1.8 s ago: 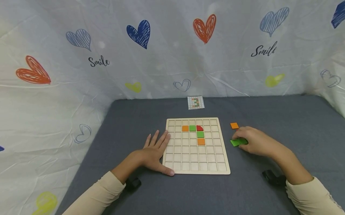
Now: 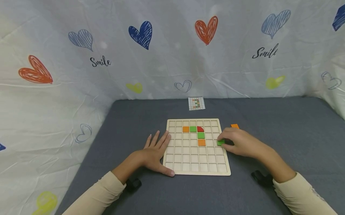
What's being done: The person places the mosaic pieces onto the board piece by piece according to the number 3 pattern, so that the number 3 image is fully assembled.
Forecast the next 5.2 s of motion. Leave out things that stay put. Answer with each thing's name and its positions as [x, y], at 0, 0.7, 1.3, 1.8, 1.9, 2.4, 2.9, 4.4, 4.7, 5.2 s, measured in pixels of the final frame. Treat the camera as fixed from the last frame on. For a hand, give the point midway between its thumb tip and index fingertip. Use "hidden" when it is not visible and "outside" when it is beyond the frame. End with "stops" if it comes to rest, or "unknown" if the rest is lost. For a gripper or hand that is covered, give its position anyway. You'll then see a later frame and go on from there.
green square tile: [221, 143] [210, 141] [203, 141] [199, 142] [198, 142] [196, 143] stops
right hand: [219, 145] [208, 143] [201, 143] [197, 145] [196, 145] [194, 145] [192, 146] [207, 148] [221, 145] [240, 146]

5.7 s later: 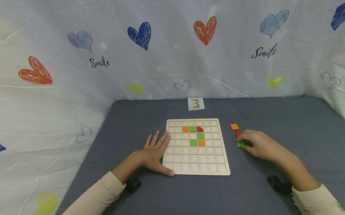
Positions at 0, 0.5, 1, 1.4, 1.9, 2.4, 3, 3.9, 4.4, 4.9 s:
green square tile: [240, 144] [239, 145] [237, 145] [234, 145] [229, 146] [223, 148] [214, 149] [205, 151] stops
right hand: [239, 146] [237, 146] [234, 147] [232, 147] [227, 148] [222, 150] [213, 151] [203, 152] stops

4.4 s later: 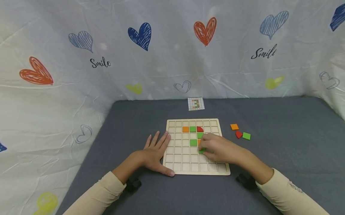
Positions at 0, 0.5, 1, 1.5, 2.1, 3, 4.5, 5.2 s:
red quarter-circle tile: [239, 134] [239, 134] [239, 134] [239, 134] [239, 134] hidden [244, 150] [242, 149]
right hand: [201, 153] [201, 153] [200, 154] [202, 154] [212, 153] [236, 142] [239, 145] [238, 153]

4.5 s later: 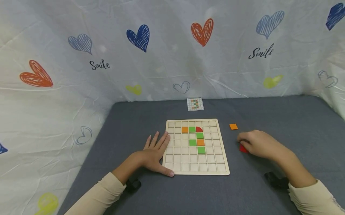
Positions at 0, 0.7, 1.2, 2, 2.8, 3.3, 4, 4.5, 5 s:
red quarter-circle tile: [243, 149] [241, 148] [239, 148] [230, 151] [219, 155] [210, 156] [205, 157] [202, 158] [201, 158]
right hand: [238, 144] [237, 152] [235, 153] [226, 155] [215, 158] [207, 160] [204, 161] [202, 160] [201, 160]

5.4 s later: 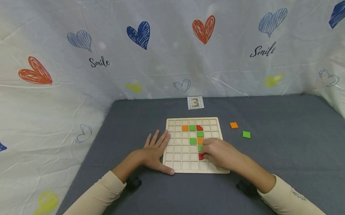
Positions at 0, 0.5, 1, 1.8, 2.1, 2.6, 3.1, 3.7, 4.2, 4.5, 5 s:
green square tile: [246, 134] [246, 134] [246, 135] [246, 137] [246, 137] [243, 138] [236, 139] [226, 144] [215, 149] [209, 151] [201, 154]
right hand: [203, 158] [207, 156] [227, 146] [242, 138] [242, 138] [240, 139] [233, 142] [222, 146] [212, 152] [207, 153] [199, 157]

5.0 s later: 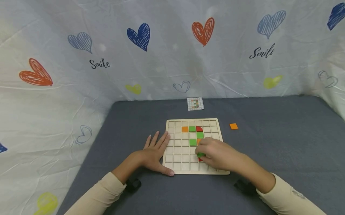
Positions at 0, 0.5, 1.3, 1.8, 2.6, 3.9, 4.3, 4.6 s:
green square tile: [201, 155] [196, 158] stops
orange square tile: [233, 126] [233, 126] [233, 126] [233, 126] [233, 126] [230, 135] [226, 137] [223, 138]
right hand: [199, 158] [195, 159] [192, 162] [197, 158] [229, 135] [226, 137] [222, 139] [219, 140]

